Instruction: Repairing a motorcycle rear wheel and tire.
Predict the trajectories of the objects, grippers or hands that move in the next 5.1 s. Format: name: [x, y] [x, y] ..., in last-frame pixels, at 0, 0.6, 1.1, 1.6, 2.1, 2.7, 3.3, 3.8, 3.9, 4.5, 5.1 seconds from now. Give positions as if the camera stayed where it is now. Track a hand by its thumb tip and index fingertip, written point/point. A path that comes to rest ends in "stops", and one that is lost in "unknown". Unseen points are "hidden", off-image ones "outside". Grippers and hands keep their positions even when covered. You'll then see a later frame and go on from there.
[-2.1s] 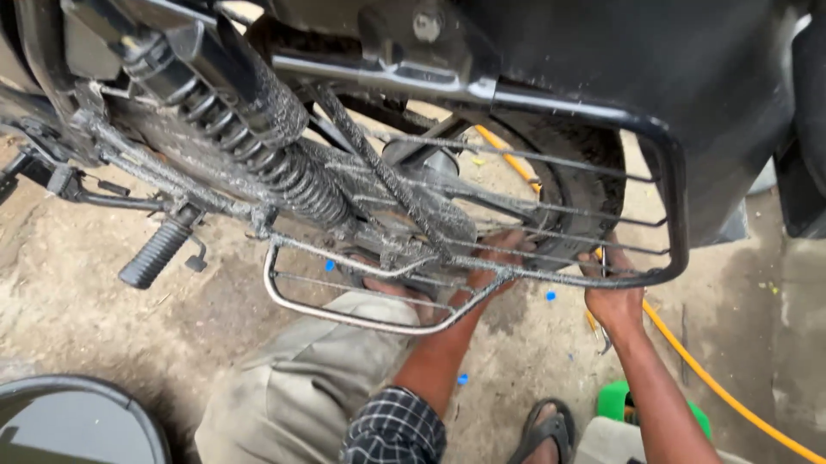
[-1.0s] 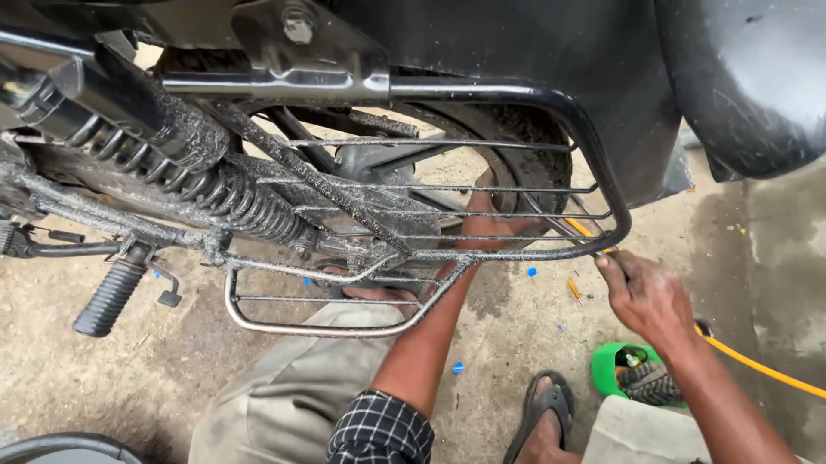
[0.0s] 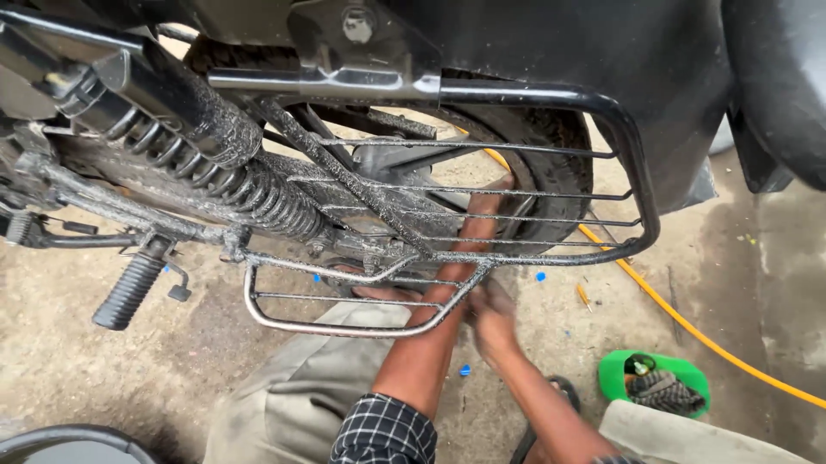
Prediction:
shiny steel tire lever: [497, 273] [580, 309] [601, 306] [606, 303] [619, 284] [630, 248] [523, 293] [481, 282] [510, 307] [601, 278] [639, 227]
motorcycle rear wheel with tire: [407, 168] [408, 167] [397, 164] [388, 157] [390, 170] [394, 169] [387, 172] [397, 170] [389, 179] [394, 174] [385, 164]
left hand: [505, 179]/[510, 172] [485, 254]/[477, 227] [466, 262]/[465, 252] [520, 259]/[489, 234] [534, 242]/[496, 194] [535, 239]/[497, 199] [500, 203]/[495, 198] [505, 189]/[504, 203] [495, 183]/[497, 198] [491, 210]/[479, 230] [551, 193]/[526, 161]
right hand: [478, 286]/[477, 277] [578, 332]/[598, 347] [595, 332]/[607, 352] [595, 320]/[593, 325] [629, 294]/[632, 281] [621, 247]/[630, 242] [525, 309]/[515, 319] [469, 291]/[468, 283] [512, 321]/[514, 315] [611, 283]/[613, 276] [633, 231]/[638, 229]

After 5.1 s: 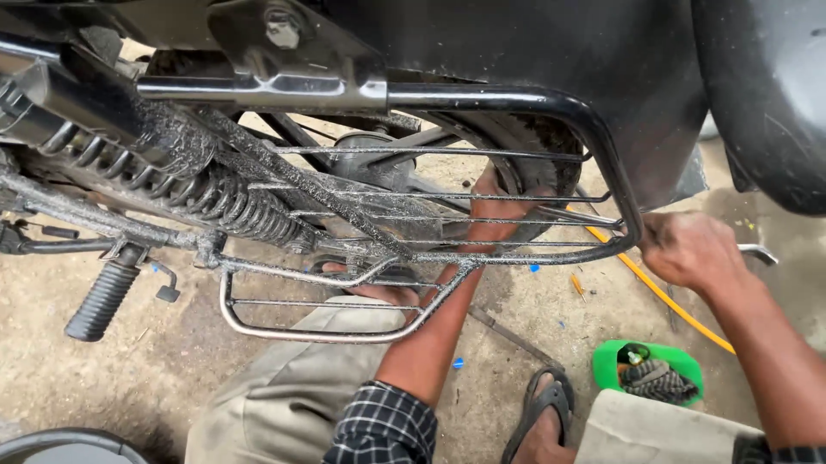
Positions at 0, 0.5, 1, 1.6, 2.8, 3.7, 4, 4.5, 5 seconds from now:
shiny steel tire lever: [643, 231] [570, 301] [587, 289] [608, 273] hidden [609, 279] [632, 260] [497, 306] [535, 352]
motorcycle rear wheel with tire: [385, 168] [386, 177] [387, 175] [389, 171] [401, 176] [396, 164] [397, 173] [398, 167] [409, 178]
left hand: [552, 197]/[528, 164] [551, 210]/[513, 173] [510, 179]/[511, 169] [542, 222]/[518, 172] [504, 178]/[511, 169] [541, 229]/[521, 205] [538, 230]/[516, 210] [508, 228]/[497, 214] [514, 292]/[498, 275]
right hand: [637, 236]/[642, 233] [579, 297]/[561, 313] [458, 305]/[456, 293] [618, 282]/[622, 272] [461, 292]/[461, 282] [626, 299]/[627, 294] [640, 267]/[642, 262] [489, 320]/[486, 340] [533, 365]/[536, 375]

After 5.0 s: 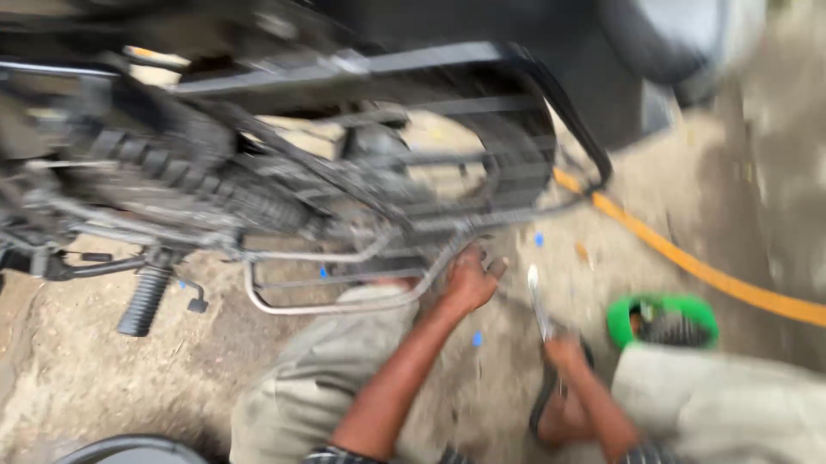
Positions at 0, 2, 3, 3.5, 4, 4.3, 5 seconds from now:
shiny steel tire lever: [542, 322] [652, 215] stops
motorcycle rear wheel with tire: [381, 161] [381, 161] [381, 161] [407, 143] [429, 127] [408, 132] [346, 140]
right hand: [544, 337]/[548, 346] [573, 197]/[560, 193] [606, 145]/[599, 146] [496, 236]/[495, 204] [486, 211]/[485, 194] [490, 220]/[493, 205] [494, 216]/[494, 206]

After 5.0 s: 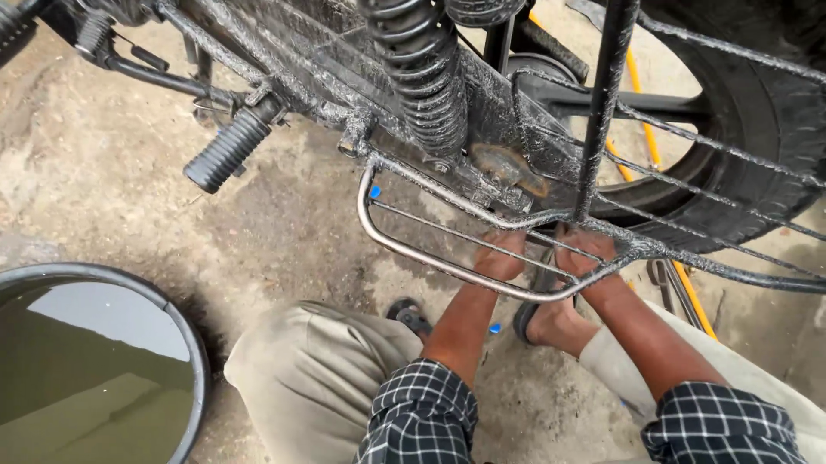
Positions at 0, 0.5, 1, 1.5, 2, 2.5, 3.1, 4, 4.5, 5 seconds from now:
motorcycle rear wheel with tire: [536, 110] [547, 100] [534, 92] [523, 104] [519, 99] [534, 108] [521, 99] [535, 103] [528, 118] [555, 106]
left hand: [515, 254]/[519, 240] [525, 248]/[529, 233] [513, 237]/[520, 218] [505, 246]/[511, 231] [503, 242]/[505, 230] [491, 230]/[488, 231] [483, 225]/[483, 217] [522, 227]/[516, 226] [512, 253]/[505, 241] [513, 221]/[505, 209]
right hand: [563, 244]/[565, 232] [549, 250]/[555, 240] [547, 240]/[553, 231] [543, 243]/[552, 237] [550, 244]/[561, 226] [535, 243]/[542, 241] [522, 221]/[532, 223] [530, 230]/[536, 227] [572, 266]/[585, 266] [648, 205]/[786, 203]

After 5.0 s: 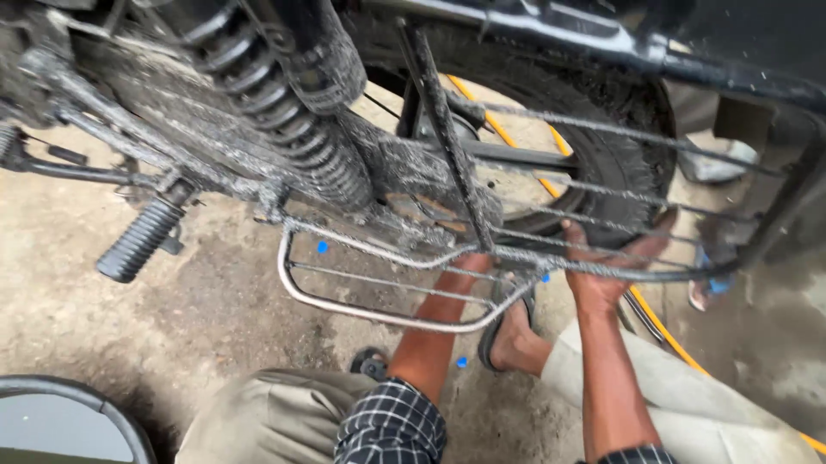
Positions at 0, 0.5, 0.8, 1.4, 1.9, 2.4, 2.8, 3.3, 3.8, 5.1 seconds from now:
motorcycle rear wheel with tire: [452, 152] [449, 151] [442, 161] [447, 153] [442, 159] [439, 156] [440, 148] [434, 159] [440, 158] [446, 147]
left hand: [460, 246]/[451, 235] [431, 248]/[424, 236] [422, 248]/[414, 236] [411, 256]/[404, 245] [411, 258]/[405, 248] [454, 247]/[449, 241] [443, 250]/[439, 245] [447, 255]/[445, 251] [467, 266]/[454, 256] [469, 266]/[465, 266]
right hand: [558, 222]/[662, 207] [540, 233]/[622, 250] [532, 241]/[612, 257] [538, 234]/[611, 258] [545, 226]/[628, 237] [546, 234]/[629, 239] [549, 228]/[627, 234] [551, 228]/[635, 237] [551, 225]/[630, 228] [556, 227]/[640, 232]

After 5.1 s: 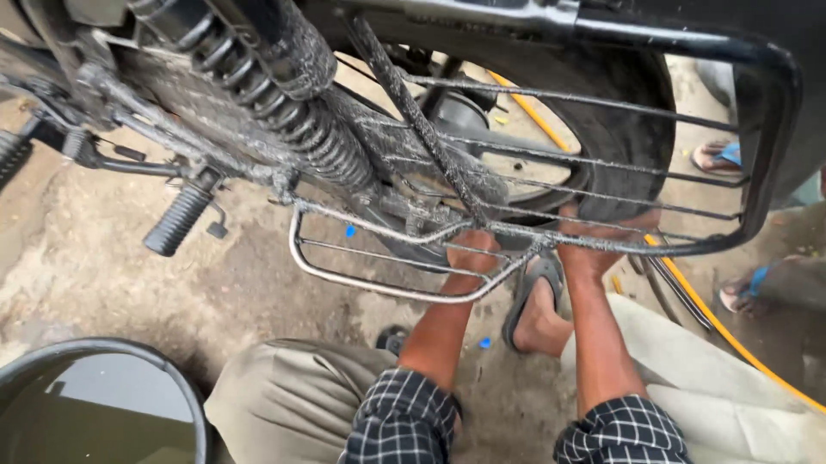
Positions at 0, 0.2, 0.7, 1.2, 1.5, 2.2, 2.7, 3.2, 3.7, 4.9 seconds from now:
motorcycle rear wheel with tire: [452, 135] [460, 134] [446, 150] [451, 154] [445, 147] [449, 142] [442, 133] [450, 131] [438, 129] [441, 141]
black rubber inner tube: [419, 255] [436, 254] [429, 268] [440, 268] [435, 266] [433, 268] [420, 263] [450, 264] [426, 258] [433, 300]
left hand: [489, 251]/[486, 252] [501, 254]/[490, 251] [504, 253]/[495, 251] [522, 271]/[494, 246] [500, 261]/[494, 259] [511, 276]/[504, 269] [504, 284]/[497, 279] [507, 279]/[502, 277] [513, 280]/[501, 265] [491, 281]/[485, 275]
right hand: [563, 202]/[654, 200] [562, 208]/[644, 208] [558, 192]/[655, 184] [554, 213]/[646, 221] [562, 193]/[651, 191] [558, 171]/[667, 166] [552, 189]/[645, 185] [563, 199]/[651, 203] [555, 191]/[647, 188] [549, 203]/[623, 209]

